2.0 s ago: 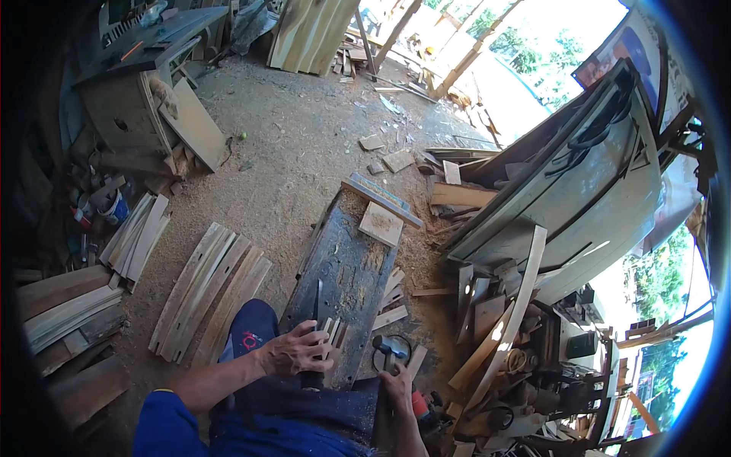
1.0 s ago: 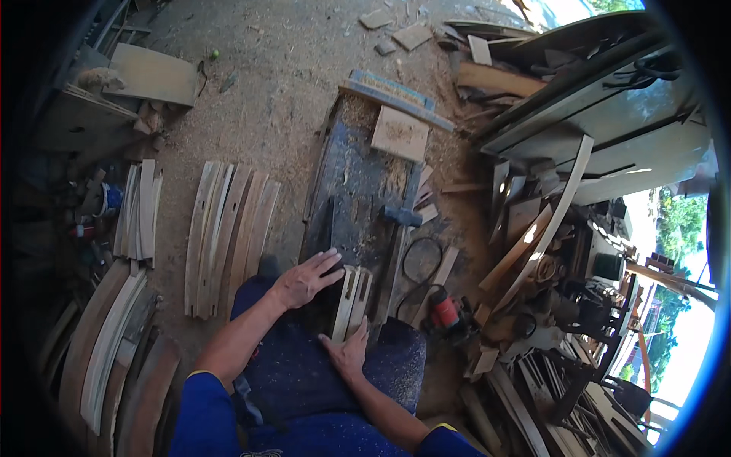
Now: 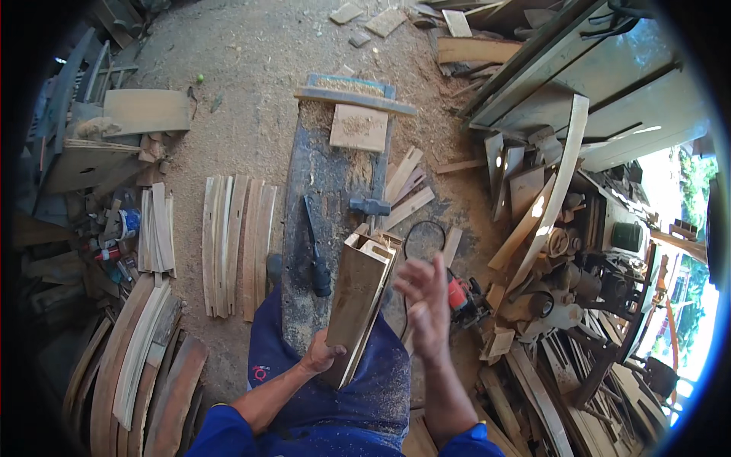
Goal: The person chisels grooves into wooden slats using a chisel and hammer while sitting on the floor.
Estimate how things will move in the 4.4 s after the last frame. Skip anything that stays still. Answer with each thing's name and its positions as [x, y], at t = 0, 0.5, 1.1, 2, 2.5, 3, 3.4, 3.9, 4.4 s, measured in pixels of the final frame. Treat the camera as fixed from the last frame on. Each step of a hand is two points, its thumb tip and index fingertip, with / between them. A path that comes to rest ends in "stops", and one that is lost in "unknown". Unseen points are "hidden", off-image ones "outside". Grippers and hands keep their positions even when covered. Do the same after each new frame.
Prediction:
bundle of grooved wooden slats: [358, 306] [400, 379] outside outside outside [364, 453] [355, 325] [230, 223] [293, 165]
left hand: [346, 355]/[351, 334] [369, 394]/[356, 346] [371, 421]/[343, 379] [333, 432]/[316, 412] [343, 420]/[323, 398] [355, 416]/[326, 380] [342, 394]/[301, 342] [191, 206]/[190, 199] [240, 313]/[237, 314]
right hand: [410, 310]/[431, 256] [477, 381]/[488, 371] outside unknown

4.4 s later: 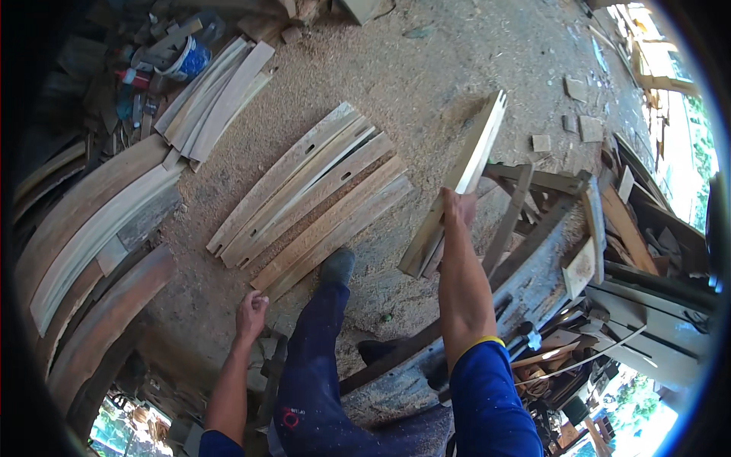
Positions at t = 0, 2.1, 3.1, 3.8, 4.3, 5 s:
black-handled chisel: [469, 350] [469, 350] [469, 350] [469, 350] [469, 350] [481, 327]
bundle of grooved wooden slats: [457, 189] [467, 165] stops
curved slotted wooden slat: [343, 238] [283, 314] [377, 277] [481, 360] [536, 380] [536, 380]
curved slotted wooden slat: [328, 224] [293, 298] [490, 273] [553, 337] [530, 391] [446, 296]
left hand: [268, 299]/[260, 293] [267, 301]/[299, 289] [415, 321]/[391, 295] [458, 389]/[460, 364] outside/[458, 444] [438, 364]/[438, 328]
right hand: [449, 192]/[465, 196] [359, 365]/[354, 312] [517, 374]/[530, 324] [606, 384]/[616, 366] [535, 389]/[528, 389] [443, 360]/[474, 336]

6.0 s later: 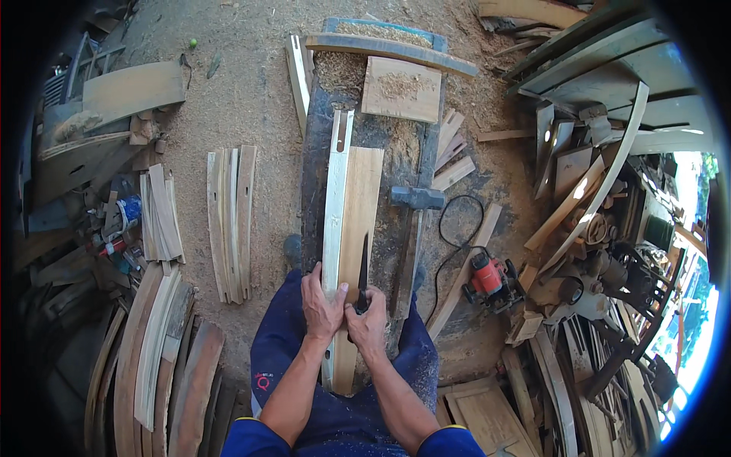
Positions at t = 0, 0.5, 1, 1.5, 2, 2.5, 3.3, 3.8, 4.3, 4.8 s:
black-handled chisel: [363, 280] [343, 323] [375, 292] [372, 317] [366, 320] [368, 396] [392, 312] hidden hidden hidden
curved slotted wooden slat: [356, 240] [356, 240] [356, 240] [375, 263] [371, 261] [341, 271] [357, 277] stops
curved slotted wooden slat: [335, 238] [309, 239] [327, 248] [334, 249] [338, 248] [319, 266] [345, 269] stops
left hand: [346, 286]/[324, 266] [322, 293]/[310, 286] [351, 308]/[328, 278] [346, 285]/[331, 251] [356, 282]/[319, 248] [350, 291]/[305, 270] [268, 261]/[252, 257] [244, 240]/[226, 235] [248, 247]/[232, 240] [246, 267]/[231, 255]
right hand: [353, 304]/[368, 290] [336, 299]/[357, 297] [361, 311]/[362, 293] [360, 329]/[364, 312] [353, 342]/[354, 332] [357, 422]/[358, 416] [391, 314]/[399, 305] [413, 303]/[445, 282] [405, 297]/[440, 276] [395, 311]/[430, 289]

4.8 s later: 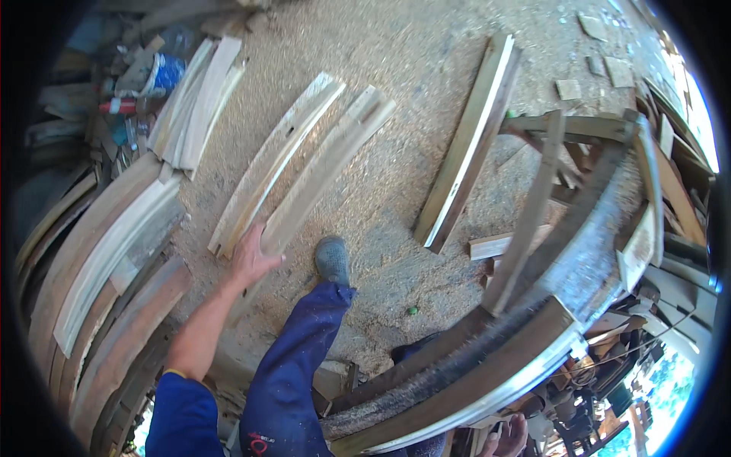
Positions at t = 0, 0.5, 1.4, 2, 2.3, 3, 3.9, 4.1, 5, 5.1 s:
curved slotted wooden slat: [485, 406] [485, 406] [457, 367] [473, 373] [473, 373] [473, 373] [473, 373] [473, 373] [451, 373] [445, 365]
curved slotted wooden slat: [468, 388] [468, 388] [468, 388] [468, 388] [468, 388] [468, 388] [468, 388] [468, 388] [446, 372] [435, 366]
curved slotted wooden slat: [308, 192] [499, 268] [486, 314] [456, 341] [480, 359] [448, 413] [448, 413] [448, 413] [440, 361] [425, 354]
curved slotted wooden slat: [309, 187] [309, 187] [309, 187] [309, 187] [309, 187] [304, 190] [332, 394] outside [453, 393] [449, 392]
left hand: [284, 259]/[267, 228] [416, 383]/[356, 355] [432, 376]/[410, 374] [390, 408]/[376, 385] [441, 407]/[423, 378] [297, 240]/[277, 211] [253, 408]/[240, 381] outside [437, 414]/[443, 392] [426, 413]/[429, 389]
right hand: [495, 436]/[525, 421] outside/[441, 429] [366, 447]/[389, 434] [395, 415]/[413, 400] [393, 418]/[411, 401] [397, 452]/[413, 444] outside outside [385, 437]/[417, 422] [380, 438]/[412, 422]

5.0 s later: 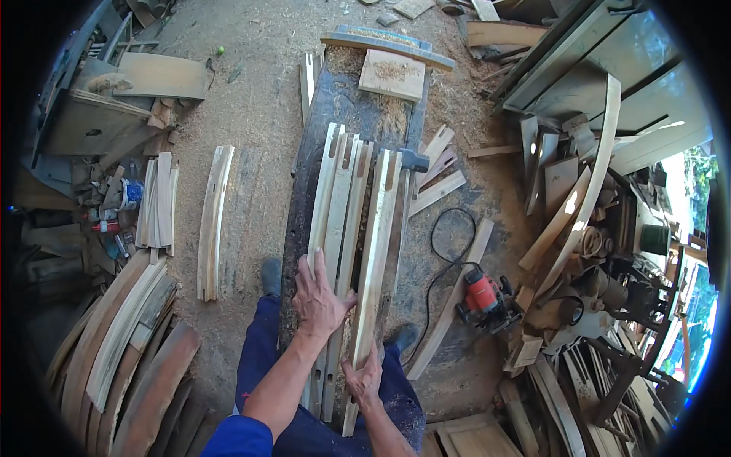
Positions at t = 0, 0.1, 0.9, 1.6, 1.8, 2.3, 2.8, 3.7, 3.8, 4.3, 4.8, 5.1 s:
curved slotted wooden slat: [348, 257] [341, 254] [312, 274] stops
curved slotted wooden slat: [333, 251] [324, 252] [295, 269] stops
curved slotted wooden slat: [319, 242] [307, 243] [288, 256] stops
curved slotted wooden slat: [371, 280] [366, 280] [364, 284] [351, 281] [346, 280] [331, 277] stops
pair of curved wooden slats: [212, 222] [212, 222] [212, 222] [214, 225] [216, 243] [190, 363] [178, 418] [199, 393] [229, 388] [229, 384] [207, 349] [237, 336]
left hand: [354, 296]/[315, 251] [345, 300]/[307, 255] [273, 274]/[252, 249] [221, 250]/[205, 236] [229, 273]/[214, 261] [210, 367]/[208, 347] [204, 430]/[202, 393] [232, 418]/[242, 397] [264, 387]/[276, 381] [243, 387]/[265, 375] [259, 374]/[273, 364] [297, 359]/[299, 343]
right hand: [347, 360]/[374, 336] [342, 362]/[369, 338] [346, 358]/[375, 340] [409, 392]/[429, 390] [406, 375]/[427, 368] [268, 317]/[241, 278] [232, 426]/[190, 387] [298, 443]/[279, 401] [303, 442]/[290, 396] [301, 437]/[318, 391] [298, 427]/[311, 390] [290, 416]/[320, 377]

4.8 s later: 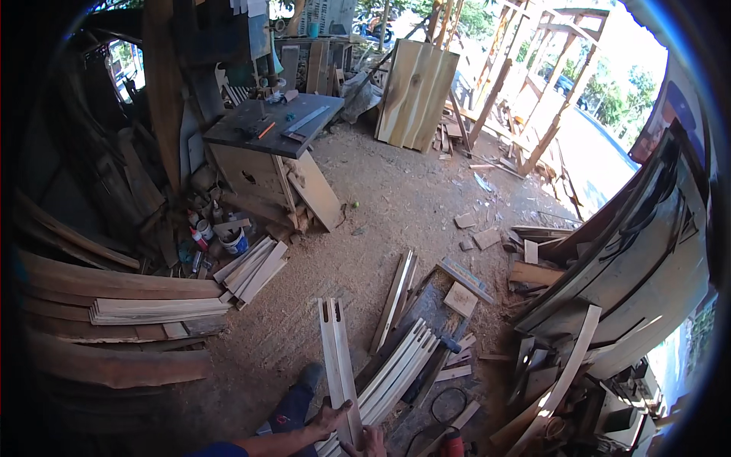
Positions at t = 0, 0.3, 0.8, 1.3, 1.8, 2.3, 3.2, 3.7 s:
black-handled chisel: hidden hidden [419, 381] [419, 379] [435, 384] [403, 407] hidden hidden
pair of curved wooden slats: [340, 377] [362, 379] [353, 361] [372, 359] [375, 357] [381, 358] stops
left hand: [353, 402]/[349, 407] [374, 405]/[365, 405] [361, 358]/[348, 331] [373, 382]/[364, 354] [377, 384]/[367, 357] [375, 386]/[363, 369] [380, 398]/[367, 383] [319, 378]/[317, 382]
right hand: [345, 444]/[366, 426] [346, 435]/[377, 420] [356, 387]/[377, 381] [414, 381]/[422, 373] [431, 384]/[431, 386] [394, 404]/[405, 406] [395, 394]/[398, 394] [374, 378]/[378, 378]

